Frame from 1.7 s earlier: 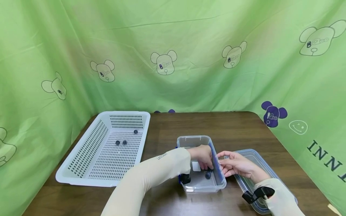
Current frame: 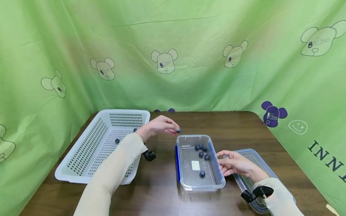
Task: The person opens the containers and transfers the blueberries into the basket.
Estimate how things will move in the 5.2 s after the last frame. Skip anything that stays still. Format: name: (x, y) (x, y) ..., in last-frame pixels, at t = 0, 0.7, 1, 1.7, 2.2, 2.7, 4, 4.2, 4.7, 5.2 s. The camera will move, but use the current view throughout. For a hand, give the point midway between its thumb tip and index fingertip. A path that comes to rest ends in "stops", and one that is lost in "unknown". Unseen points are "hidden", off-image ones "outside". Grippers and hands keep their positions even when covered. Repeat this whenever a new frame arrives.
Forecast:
blueberry: (179, 130) (139, 124) (125, 131) (123, 145) (125, 147) stops
left hand: (188, 129) (147, 124) (134, 130) (128, 140) (136, 126) (160, 123) (215, 163) (215, 169) (214, 184) (212, 184)

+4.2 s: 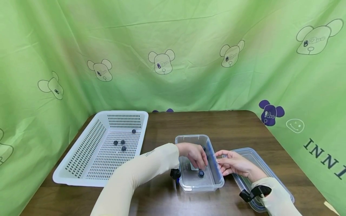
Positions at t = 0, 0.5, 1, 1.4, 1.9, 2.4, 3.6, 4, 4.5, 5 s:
blueberry: (201, 173) (201, 172) (201, 171) (201, 170) (186, 150) (161, 134) (119, 140) (120, 136) (123, 134) (123, 134)
left hand: (214, 169) (213, 184) (211, 183) (210, 169) (195, 148) (169, 132) (130, 137) (130, 136) (145, 123) (175, 128)

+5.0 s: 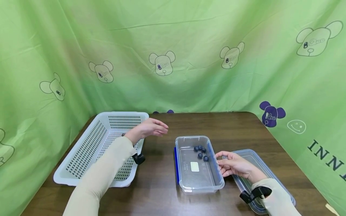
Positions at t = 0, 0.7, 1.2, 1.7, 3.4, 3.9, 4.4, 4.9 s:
blueberry: (205, 158) (205, 158) (205, 158) (206, 163) (189, 132) (162, 120) (138, 123) (121, 132)
left hand: (175, 129) (207, 145) (214, 154) (216, 161) (197, 131) (171, 119) (147, 123) (131, 132)

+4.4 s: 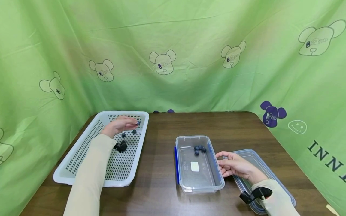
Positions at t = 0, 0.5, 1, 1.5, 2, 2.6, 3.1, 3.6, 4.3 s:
blueberry: (138, 123) (121, 132) (118, 140) stops
blueberry: (197, 152) (197, 152) (197, 152) (197, 152) (197, 152) (197, 152) (202, 156) (207, 159) (209, 162)
left hand: (147, 122) (131, 132) (127, 138) (135, 123) (161, 122) (200, 142) (209, 153) (216, 160) (218, 163)

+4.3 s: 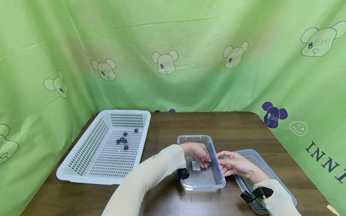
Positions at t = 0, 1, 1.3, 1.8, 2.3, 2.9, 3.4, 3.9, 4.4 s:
blueberry: (209, 161) (201, 141) (189, 134) (166, 125) (134, 119) (119, 141) (122, 146) (122, 150) (122, 150)
left hand: (219, 163) (209, 142) (199, 137) (174, 127) (144, 121) (129, 142) (128, 147) (135, 126) (163, 121)

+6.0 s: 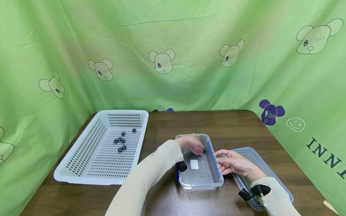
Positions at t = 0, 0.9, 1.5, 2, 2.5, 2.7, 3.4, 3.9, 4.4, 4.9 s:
blueberry: (204, 150) (205, 151) (204, 146) (191, 139) (168, 136) (157, 131) (120, 124) (120, 137) (119, 146) (121, 145)
left hand: (213, 151) (215, 152) (212, 147) (200, 140) (177, 136) (165, 132) (129, 125) (129, 138) (127, 147) (131, 130)

